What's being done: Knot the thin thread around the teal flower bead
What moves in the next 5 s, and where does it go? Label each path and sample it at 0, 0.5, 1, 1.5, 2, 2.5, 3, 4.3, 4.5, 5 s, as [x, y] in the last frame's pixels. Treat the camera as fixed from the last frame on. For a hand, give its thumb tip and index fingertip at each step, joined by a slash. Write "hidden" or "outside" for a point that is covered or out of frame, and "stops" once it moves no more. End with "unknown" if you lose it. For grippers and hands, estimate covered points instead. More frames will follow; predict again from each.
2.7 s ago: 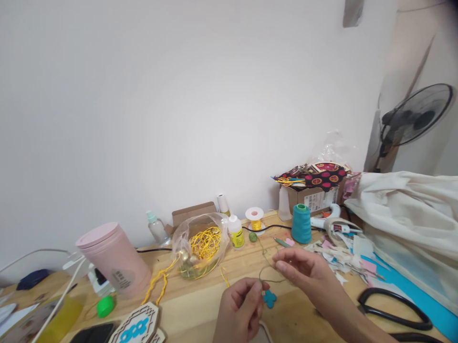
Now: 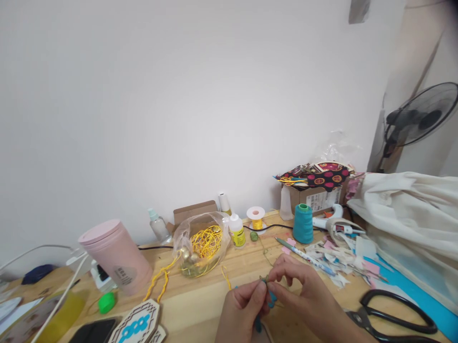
left hand: [267, 282]/[274, 306] [269, 285]/[276, 304] [276, 287]/[279, 314] [256, 275]/[261, 296] [257, 278]/[265, 291] [268, 282]/[275, 304] [270, 282]/[274, 309] [268, 283]/[279, 310] [268, 288]/[274, 315] [269, 293]/[271, 307]
right hand: [271, 282]/[270, 289] [273, 283]/[271, 289] [273, 277]/[275, 284] [263, 293]/[255, 299] [267, 295]/[264, 300] [273, 285]/[271, 290] [272, 284]/[271, 290] [272, 285]/[272, 300] stops

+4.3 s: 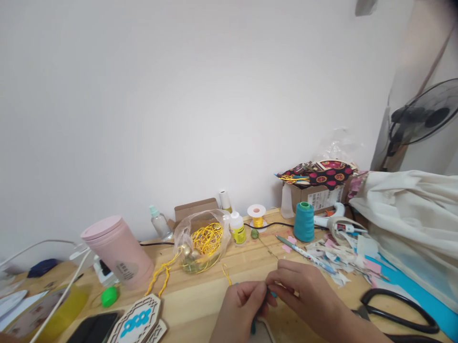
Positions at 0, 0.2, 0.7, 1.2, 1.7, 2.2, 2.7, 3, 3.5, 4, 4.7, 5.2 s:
left hand: [268, 281]/[279, 307] [268, 285]/[274, 312] [269, 290]/[270, 304] [268, 293]/[268, 304] [262, 284]/[260, 297] [269, 294]/[267, 309] [278, 310]/[273, 321] [272, 302]/[272, 310] [263, 282]/[266, 293] [266, 286]/[269, 296] [278, 298]/[273, 307] [285, 314]/[279, 324]
right hand: [272, 282]/[272, 297] [270, 285]/[269, 295] [270, 283]/[269, 296] [276, 266]/[269, 268] [270, 287]/[269, 300] [264, 287]/[262, 299] [264, 297]/[262, 297] [270, 286]/[264, 294] [271, 284]/[275, 303] [268, 279]/[267, 292] [271, 292]/[264, 298] [275, 307]/[272, 310]

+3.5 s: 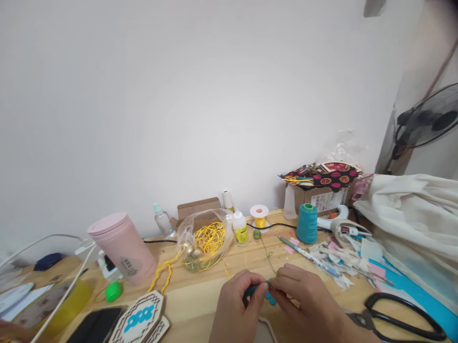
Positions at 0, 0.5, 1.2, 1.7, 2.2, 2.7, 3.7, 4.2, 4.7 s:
left hand: [266, 282]/[269, 293] [269, 286]/[271, 296] [282, 299]/[276, 307] [288, 314]/[282, 325] [288, 319]/[284, 337] [282, 314]/[280, 316] [271, 292]/[271, 303] [273, 291]/[272, 304] [282, 301]/[270, 271]
right hand: [274, 284]/[278, 303] [271, 279]/[270, 292] [275, 292]/[268, 297] [279, 307]/[275, 310] [278, 317]/[276, 317] [274, 305]/[270, 312] [273, 297]/[268, 301] [272, 293]/[273, 306] [275, 281]/[274, 294]

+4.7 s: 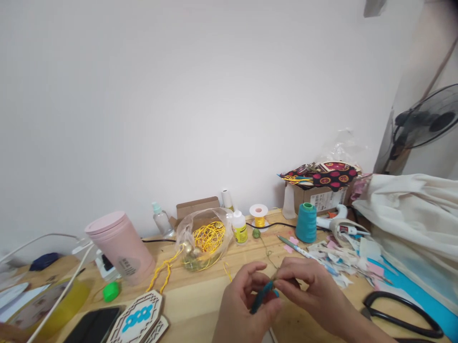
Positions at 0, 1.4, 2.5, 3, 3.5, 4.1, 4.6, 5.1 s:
left hand: [282, 299]/[269, 270] [272, 286]/[274, 290] [275, 292]/[276, 297] [259, 274]/[261, 272] [264, 277]/[266, 283] [275, 295]/[283, 296] [266, 292]/[277, 293] [261, 276]/[262, 279]
right hand: [274, 280]/[274, 293] [275, 284]/[275, 292] [274, 293]/[278, 302] [273, 294]/[270, 296] [271, 289]/[269, 298] [279, 275]/[279, 287] [268, 298]/[278, 306] [280, 276]/[281, 282]

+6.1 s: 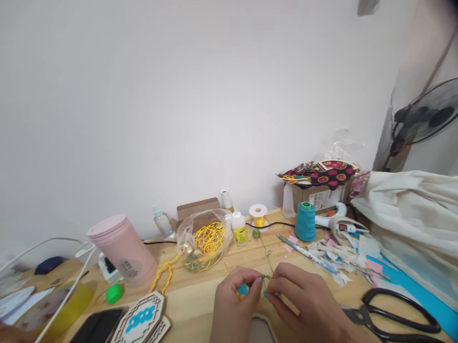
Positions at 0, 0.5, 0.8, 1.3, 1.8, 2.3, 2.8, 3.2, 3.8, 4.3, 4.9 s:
teal flower bead with green thread and tassel: [270, 294] [277, 293] [271, 292] [270, 293] [268, 295] [269, 295] [274, 294] [275, 293] [279, 290] [272, 290] [270, 294]
left hand: [262, 278]/[266, 284] [272, 292]/[277, 297] [266, 289]/[272, 291] [261, 274]/[264, 279] [264, 277]/[265, 286] [266, 279]/[269, 286] [270, 288]/[275, 290] [270, 291]/[277, 295] [266, 286]/[271, 293] [260, 273]/[260, 276] [266, 281]/[270, 284]
right hand: [273, 288]/[272, 299] [272, 275]/[280, 286] [269, 293]/[275, 301] [276, 270]/[279, 278] [270, 287]/[270, 293] [272, 288]/[276, 300] [279, 272]/[279, 286] [272, 279]/[279, 289] [269, 297]/[279, 303] [271, 288]/[268, 286] [274, 279]/[275, 291]

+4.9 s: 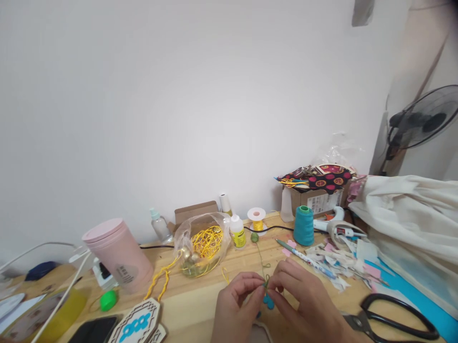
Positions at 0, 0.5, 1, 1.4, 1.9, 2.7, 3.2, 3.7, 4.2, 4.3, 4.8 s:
left hand: [265, 286]/[269, 290] [265, 290]/[270, 295] [269, 299]/[275, 301] [270, 299]/[278, 301] [257, 279]/[260, 283] [272, 295]/[277, 296] [271, 293]/[277, 300] [269, 301]/[276, 301] [269, 298]/[276, 302] stops
right hand: [273, 285]/[273, 297] [276, 286]/[272, 297] [272, 290]/[278, 302] [273, 302]/[280, 311] [270, 292]/[268, 289] [273, 282]/[280, 297] [274, 285]/[277, 299] [277, 291]/[281, 297] [273, 286]/[279, 297] stops

